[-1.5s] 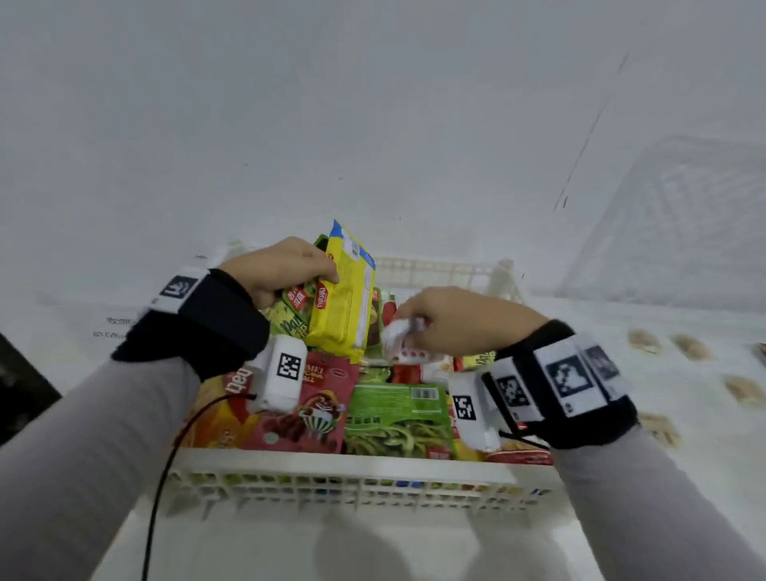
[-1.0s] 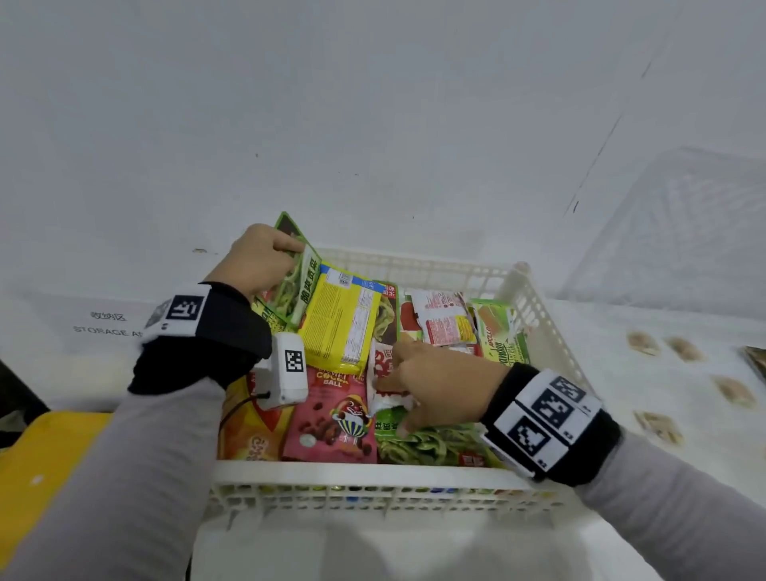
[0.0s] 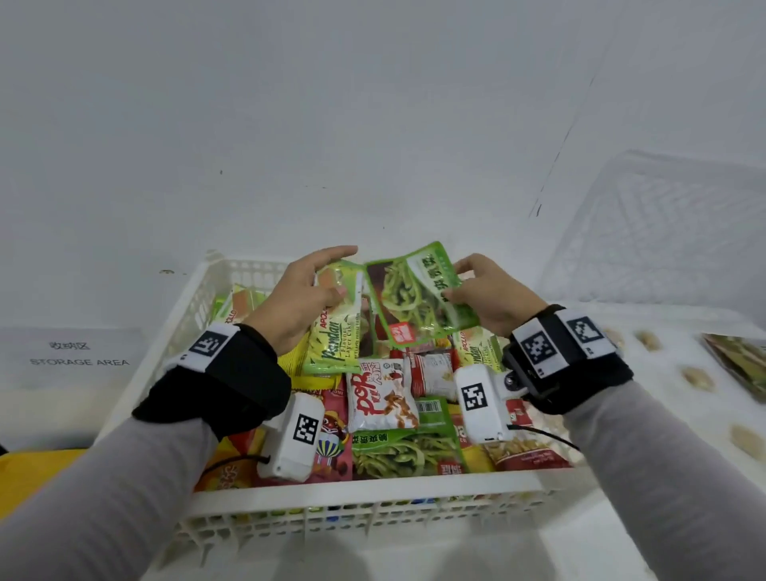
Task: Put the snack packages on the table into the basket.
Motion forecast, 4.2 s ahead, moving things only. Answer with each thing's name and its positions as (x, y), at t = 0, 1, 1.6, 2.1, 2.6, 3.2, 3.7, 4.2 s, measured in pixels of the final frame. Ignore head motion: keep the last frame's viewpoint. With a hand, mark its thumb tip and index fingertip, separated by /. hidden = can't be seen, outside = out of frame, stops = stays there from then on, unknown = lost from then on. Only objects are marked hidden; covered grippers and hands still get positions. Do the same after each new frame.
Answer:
yellow wafer pack with blue end: (305, 365) (305, 365) (305, 365) (305, 365) (305, 365) (318, 326) (342, 242) (421, 317)
green vegetable snack packet: (418, 294) (453, 394) (457, 399) stops
light green pandan wafer packet: (336, 317) (344, 336) (338, 284) (372, 294) (412, 332) (414, 348) stops
left hand: (344, 296)/(362, 251) (344, 323)/(369, 281) (332, 253)/(351, 247) (345, 294)/(342, 285) (378, 332)/(372, 308) (327, 310)/(302, 303) (329, 242)/(325, 232) (384, 323)/(375, 304)
right hand: (447, 296)/(447, 280) (444, 409)/(440, 359) (360, 300)/(363, 290) (398, 291)/(401, 287) (442, 320)/(444, 310) (397, 349)/(384, 342) (394, 267)/(387, 254) (454, 320)/(468, 318)

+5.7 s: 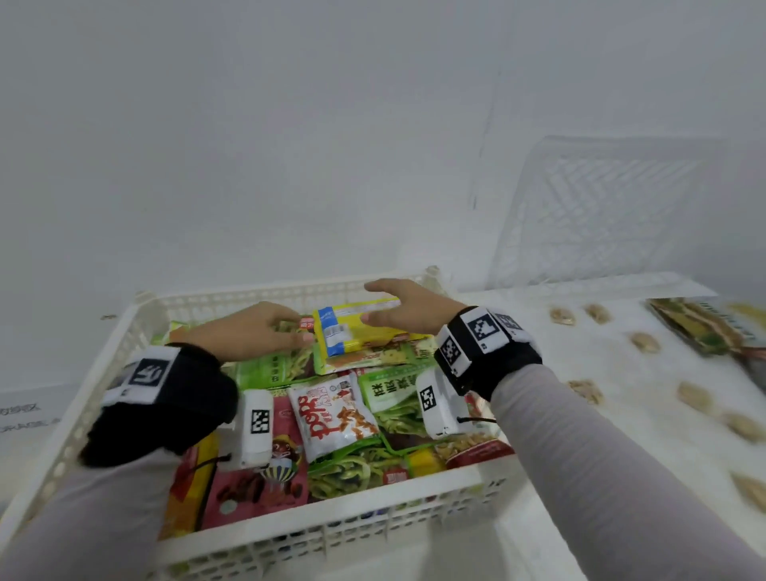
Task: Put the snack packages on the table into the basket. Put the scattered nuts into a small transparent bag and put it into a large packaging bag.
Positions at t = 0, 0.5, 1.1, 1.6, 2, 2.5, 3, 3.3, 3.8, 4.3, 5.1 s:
large jackfruit chips pouch: (704, 323) (704, 323) (704, 323) (704, 323) (704, 323) (723, 326) (717, 272) (721, 255) (646, 264) (618, 275) (573, 304)
left hand: (317, 338)/(310, 325) (530, 249)/(516, 228) (690, 378)/(697, 365) (678, 339)/(676, 330) (734, 319)/(713, 310) (731, 325)/(702, 327) (710, 271)/(729, 277) (753, 282)/(765, 231) (658, 313)/(660, 242) (605, 313)/(612, 250) (597, 323)/(592, 273)
right hand: (361, 316)/(365, 285) (563, 296)/(535, 265) outside/(759, 372) (737, 366)/(721, 355) outside outside outside outside (632, 309)/(600, 296) (593, 313)/(574, 315) (684, 250)/(655, 251)

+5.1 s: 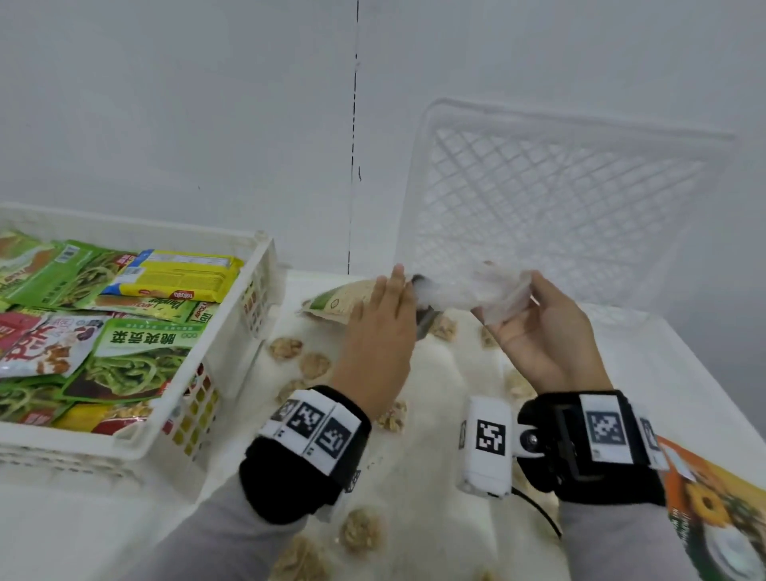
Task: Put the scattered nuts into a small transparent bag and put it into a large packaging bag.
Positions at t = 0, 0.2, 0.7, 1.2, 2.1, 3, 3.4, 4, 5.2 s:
large jackfruit chips pouch: (359, 303) (370, 315) (379, 324) stops
small transparent bag: (476, 291) (511, 321) (482, 342) (408, 373) (376, 431) (347, 468) (274, 438) (270, 424) (285, 410)
wrapped nut cluster: (486, 576) (486, 576) (486, 576) (486, 576) outside hidden hidden hidden hidden
left hand: (391, 334)/(403, 273) (434, 370)/(433, 327) (456, 346)/(452, 314) (417, 383)/(409, 365) (352, 448)/(372, 393) (343, 468)/(372, 402) (236, 442)/(257, 388) (240, 438)/(253, 386) (258, 423)/(275, 378)
right hand: (521, 269)/(491, 263) (548, 305)/(535, 297) (497, 345)/(499, 322) (424, 357)/(447, 359) outside (368, 452)/(358, 472) (327, 468)/(307, 476) (318, 512)/(302, 501) (314, 360)/(279, 355)

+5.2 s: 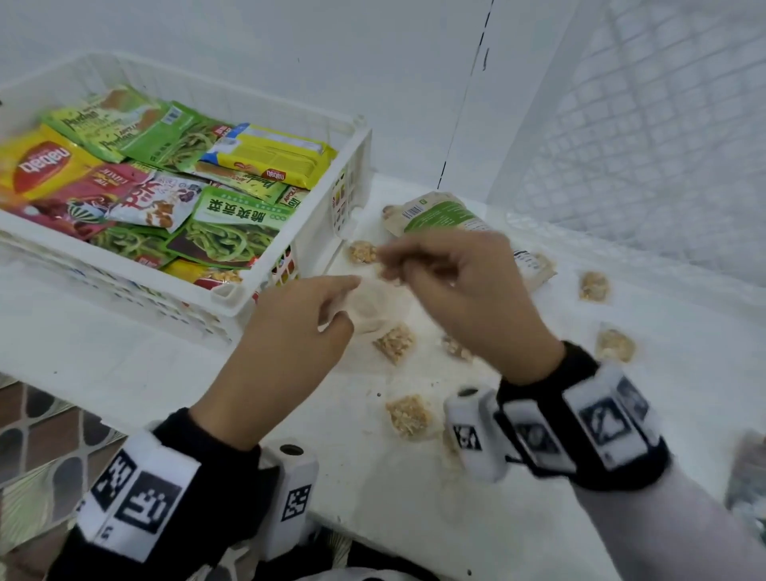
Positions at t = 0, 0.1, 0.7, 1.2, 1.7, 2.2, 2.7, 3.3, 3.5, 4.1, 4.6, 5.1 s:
small transparent bag: (369, 308) (362, 304) (349, 301) (352, 295) (357, 295) (363, 296) (366, 298) (337, 303) (346, 298) (369, 286) (377, 317) (387, 332)
wrapped nut cluster: (363, 253) (363, 253) (363, 253) (364, 288) hidden hidden hidden hidden hidden hidden hidden hidden
wrapped nut cluster: (394, 279) (394, 279) (394, 279) (394, 279) (394, 279) (412, 264) (434, 245) hidden hidden hidden hidden hidden
wrapped nut cluster: (395, 343) (395, 343) (395, 343) (395, 343) (395, 343) (395, 343) (395, 343) (395, 343) (395, 343) (393, 350) (448, 269) hidden
left hand: (341, 314)/(363, 274) (330, 310)/(351, 271) (327, 302)/(346, 256) (339, 300)/(362, 258) (373, 319)/(401, 286) (354, 305)/(381, 266) (347, 305)/(368, 263) (347, 307)/(382, 277) (343, 299)/(359, 261) (343, 286)/(373, 242) (350, 324)/(391, 274) (374, 340)/(410, 303)
right hand: (413, 261)/(377, 247) (407, 232)/(374, 220) (366, 254)/(367, 246) (384, 295)/(372, 277) (380, 325)/(363, 317) (386, 295)/(379, 287) (429, 240)/(423, 213) (365, 307)/(348, 303) (393, 294)/(362, 283) (397, 358)/(380, 322) (463, 278)/(468, 267) (401, 339)/(383, 323)

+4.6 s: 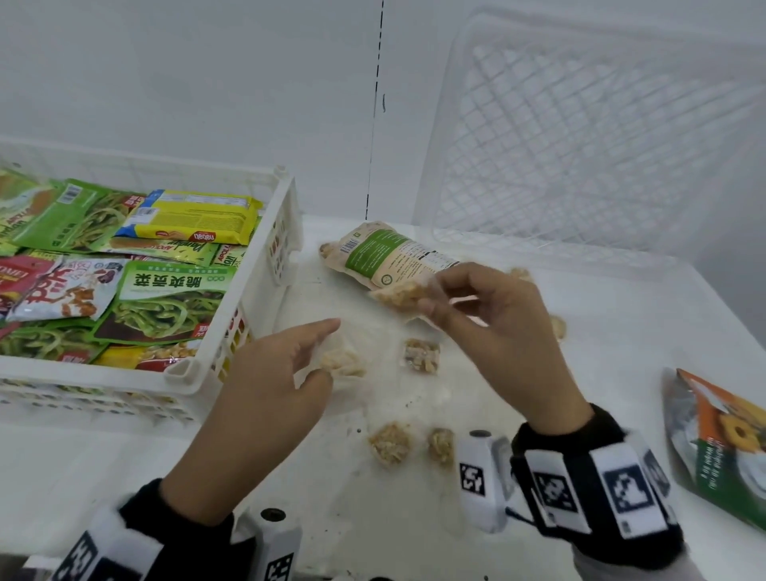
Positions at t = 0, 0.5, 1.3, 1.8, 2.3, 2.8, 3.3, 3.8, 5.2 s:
small transparent bag: (343, 355) (356, 366) (396, 379) (399, 442) (382, 433) (380, 398) (387, 394) (386, 396) (373, 380)
left hand: (319, 368)/(347, 311) (345, 378)/(372, 334) (428, 388)/(421, 314) (434, 440)/(447, 421) (413, 416)/(414, 407) (367, 360)/(375, 357) (335, 346)/(355, 349) (337, 347)/(342, 351) (335, 307)/(369, 336)
right hand: (416, 300)/(418, 289) (371, 370)/(349, 359) (424, 337)/(417, 338) (420, 354)/(406, 338) (426, 359)/(402, 326) (422, 362)/(414, 364) (421, 352)/(422, 356) (415, 360)/(413, 357) (392, 346)/(369, 339)

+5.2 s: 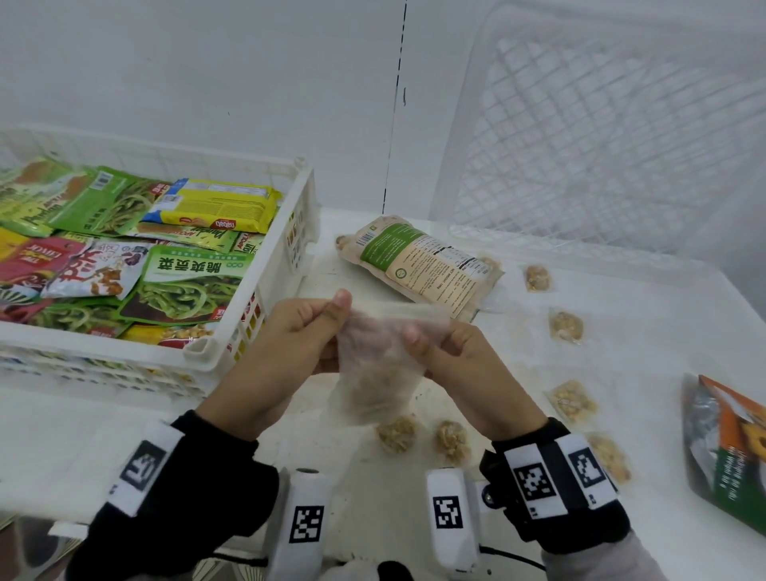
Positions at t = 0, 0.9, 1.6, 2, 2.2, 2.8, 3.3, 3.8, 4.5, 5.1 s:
large jackfruit chips pouch: (421, 266) (421, 266) (396, 251) (393, 251) (393, 251) (389, 258) stops
small transparent bag: (383, 363) (334, 423) stops
small transparent bag: hidden hidden hidden (468, 306) (509, 301) (469, 280) (431, 302) (453, 341) (529, 338) (551, 340)
left hand: (348, 293)/(381, 324) (332, 368)/(311, 330) (454, 301)/(467, 254) (430, 307)/(444, 278) (438, 308)/(444, 271) (418, 290)/(418, 256) (404, 311)/(412, 305) (452, 342)/(444, 330) (527, 335)/(535, 317) (546, 317)/(550, 298)
right hand: (404, 335)/(381, 328) (395, 365)/(392, 343) (474, 300)/(466, 294) (498, 301)/(471, 292) (529, 303)/(505, 284) (524, 298)/(510, 290) (437, 321)/(453, 315) (459, 334)/(458, 329) (544, 340)/(541, 328) (584, 354)/(558, 315)

